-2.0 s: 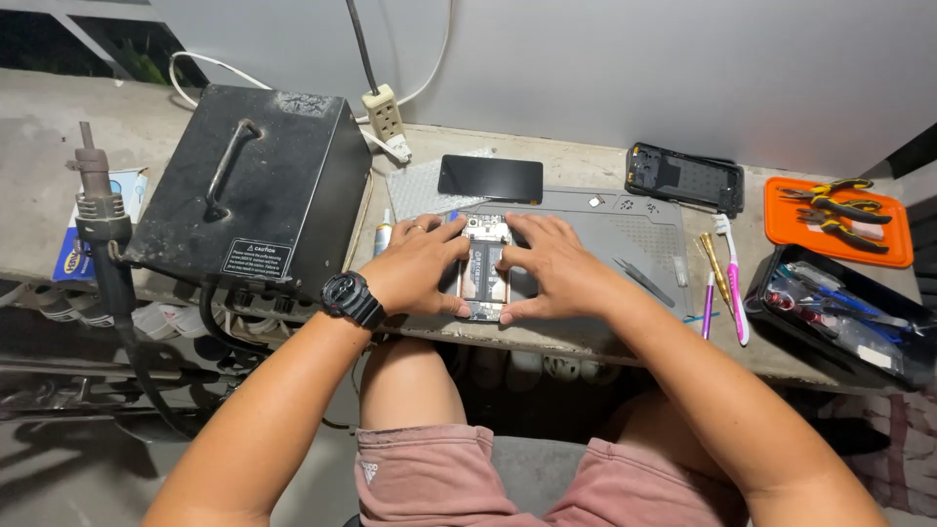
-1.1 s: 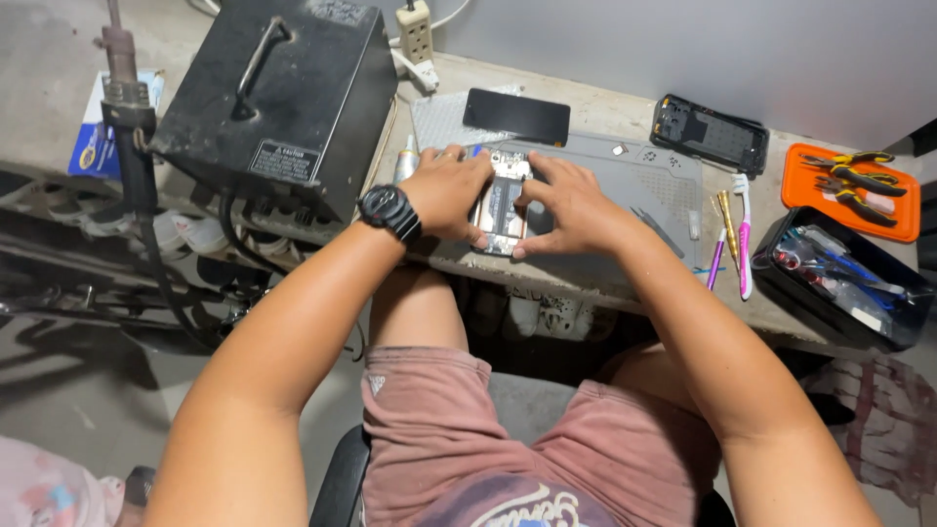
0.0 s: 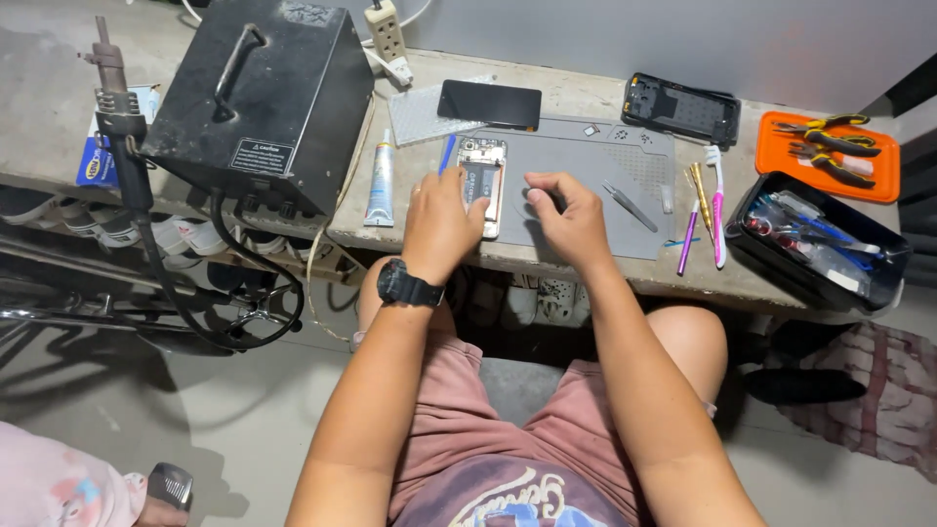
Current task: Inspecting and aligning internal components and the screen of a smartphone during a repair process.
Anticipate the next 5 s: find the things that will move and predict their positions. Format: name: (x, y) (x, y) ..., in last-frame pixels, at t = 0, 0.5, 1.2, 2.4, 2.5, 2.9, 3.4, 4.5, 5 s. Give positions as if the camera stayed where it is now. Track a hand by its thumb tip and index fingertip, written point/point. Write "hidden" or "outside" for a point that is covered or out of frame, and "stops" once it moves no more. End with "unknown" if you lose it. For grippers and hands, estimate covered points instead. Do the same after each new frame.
smartphone with exposed battery: (479, 186) (481, 178) (477, 166) (521, 211) (522, 213) (526, 225) (533, 225) (551, 235) (551, 238)
left hand: (485, 204)/(459, 176) (504, 206)/(461, 171) (492, 187)/(450, 161) (516, 207)/(536, 193) (516, 209)/(538, 195) (516, 223)/(540, 210) (510, 226)/(532, 208) (533, 238)/(548, 241) (532, 243)/(546, 246)
right hand: (529, 195)/(526, 185) (531, 193)/(530, 188) (526, 190)/(521, 180) (566, 182)/(561, 174) (565, 182)/(559, 177) (565, 184)/(560, 186) (579, 181)/(573, 174) (567, 179)/(562, 170) (566, 180)/(563, 177)

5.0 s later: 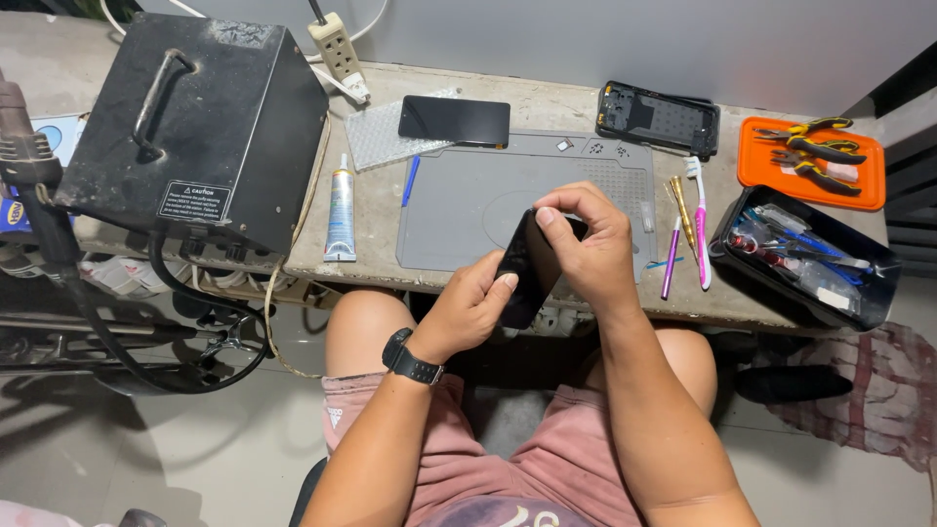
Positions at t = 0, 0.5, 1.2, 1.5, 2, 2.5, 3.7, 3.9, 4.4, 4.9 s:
smartphone with exposed battery: (529, 269) (482, 207) (471, 204) (477, 204) (462, 191) (477, 185) (457, 167) (455, 174) (450, 173) (445, 171)
left hand: (508, 273)/(524, 276) (470, 214)/(484, 198) (466, 197)/(469, 198) (469, 202)/(471, 201) (457, 190)/(468, 180) (470, 198)/(478, 182) (462, 196)/(465, 178) (454, 195)/(458, 184) (452, 191)/(458, 173) (447, 191)/(451, 172)
right hand: (541, 209)/(538, 205) (557, 198)/(545, 191) (525, 223)/(517, 213) (529, 224)/(520, 213) (533, 223)/(522, 212) (546, 214)/(546, 204) (509, 239)/(535, 181) (496, 250)/(531, 177) (510, 233)/(523, 184) (569, 202)/(561, 257)

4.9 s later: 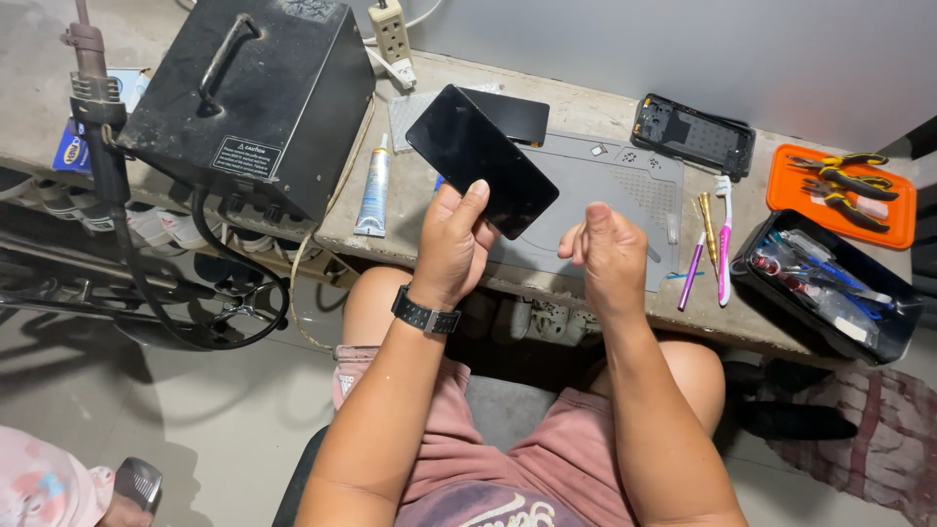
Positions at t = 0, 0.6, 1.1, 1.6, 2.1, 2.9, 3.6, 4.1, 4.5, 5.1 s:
smartphone with exposed battery: (483, 161) (497, 176) (512, 175) (505, 173) (497, 176) (495, 178) (507, 182) (510, 185) (501, 198) (530, 231)
left hand: (482, 181)/(488, 163) (495, 197)/(503, 184) (495, 198)/(509, 196) (490, 204)/(498, 192) (485, 203)/(494, 187) (482, 206)/(489, 188) (504, 201)/(519, 184) (503, 195)/(519, 186) (498, 192)/(513, 199) (532, 223)/(525, 242)
right hand: (600, 203)/(585, 257) (558, 215)/(549, 203) (561, 217)/(553, 214) (558, 218)/(551, 214) (555, 217)/(544, 210) (546, 232)/(543, 213) (536, 238)/(538, 219) (530, 244)/(534, 225) (514, 253)/(517, 239) (547, 227)/(544, 225)

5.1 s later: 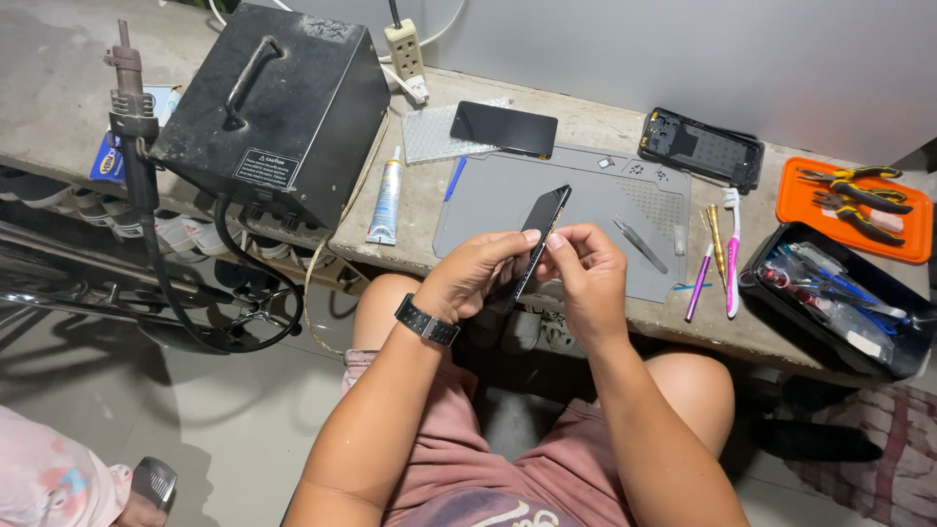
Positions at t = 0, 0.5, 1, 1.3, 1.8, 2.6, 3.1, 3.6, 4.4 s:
smartphone with exposed battery: (537, 242) (508, 253) (507, 274) (507, 276) (507, 279) (497, 273) stops
left hand: (538, 233)/(532, 252) (523, 246)/(521, 251) (520, 272)/(522, 278) (520, 276)/(528, 279) (514, 274)/(519, 277) (517, 287)/(504, 282) (513, 289)/(501, 279) (512, 285)/(501, 278) (505, 288)/(500, 285)
right hand: (554, 237)/(551, 236) (538, 252)/(575, 210) (528, 279)/(542, 256) (527, 284)/(538, 265) (525, 287)/(536, 274) (521, 293)/(543, 278) (519, 295)/(533, 283) (520, 291)/(535, 280) (512, 294)/(533, 276)

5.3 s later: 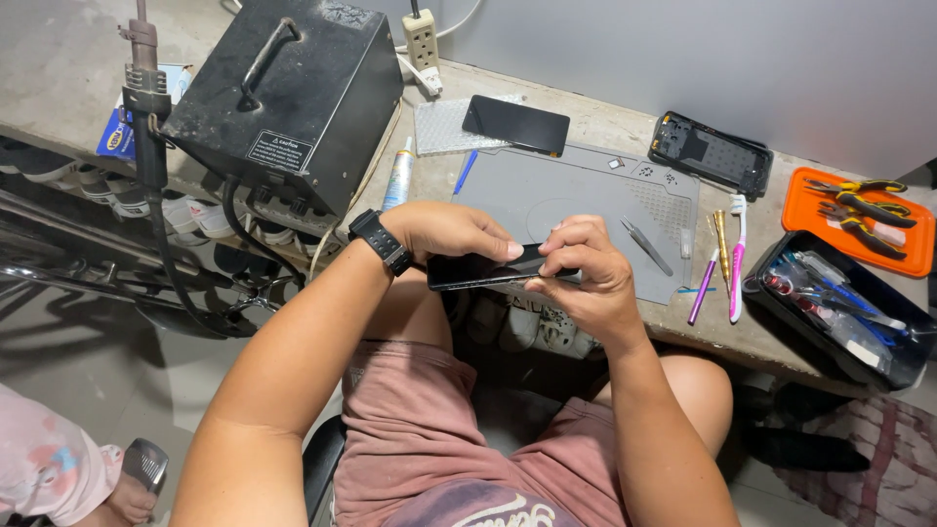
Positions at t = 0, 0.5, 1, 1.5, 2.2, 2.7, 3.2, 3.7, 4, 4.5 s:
smartphone with exposed battery: (504, 268) (503, 270) (500, 271) (499, 268) (511, 244) (546, 219) (561, 224) (561, 227) (560, 229) (552, 198)
left hand: (519, 259)/(508, 276) (516, 277)/(512, 280) (517, 283)/(516, 284) (510, 270)/(508, 274) (520, 249)/(514, 247) (542, 222)/(533, 192) (540, 244)/(547, 221) (572, 247)/(553, 214) (571, 252)/(551, 215) (539, 218)/(535, 201)
right hand: (523, 282)/(544, 274) (521, 283)/(538, 263) (520, 290)/(545, 248) (527, 281)/(540, 267) (537, 248)/(583, 209) (573, 225)/(564, 230) (591, 225)/(586, 231) (573, 225)/(567, 235) (574, 227)/(565, 234) (564, 236)/(571, 202)

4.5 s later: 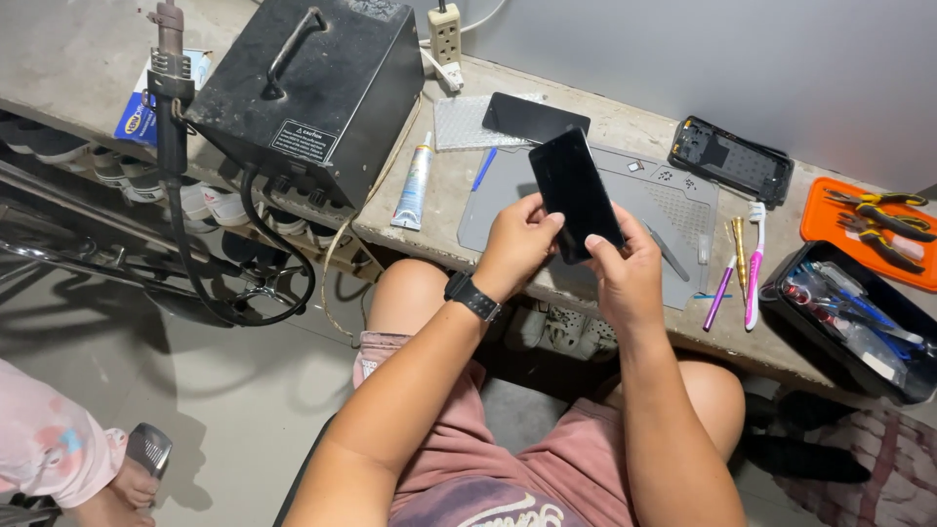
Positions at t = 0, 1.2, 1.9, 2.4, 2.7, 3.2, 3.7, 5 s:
smartphone with exposed battery: (575, 196) (519, 202) stops
left hand: (560, 216)/(555, 199) (491, 203)/(503, 197) (505, 207)/(517, 186) (518, 214)/(517, 209) (510, 234)/(515, 206) (508, 236)/(514, 208) (505, 220)/(516, 198) (500, 233)/(493, 205)
right hand: (588, 235)/(596, 201) (493, 252)/(498, 225) (545, 225)/(550, 196) (529, 219)/(532, 218) (529, 225)/(535, 220) (528, 226)/(548, 190) (542, 219)/(543, 212) (527, 243)/(549, 212)

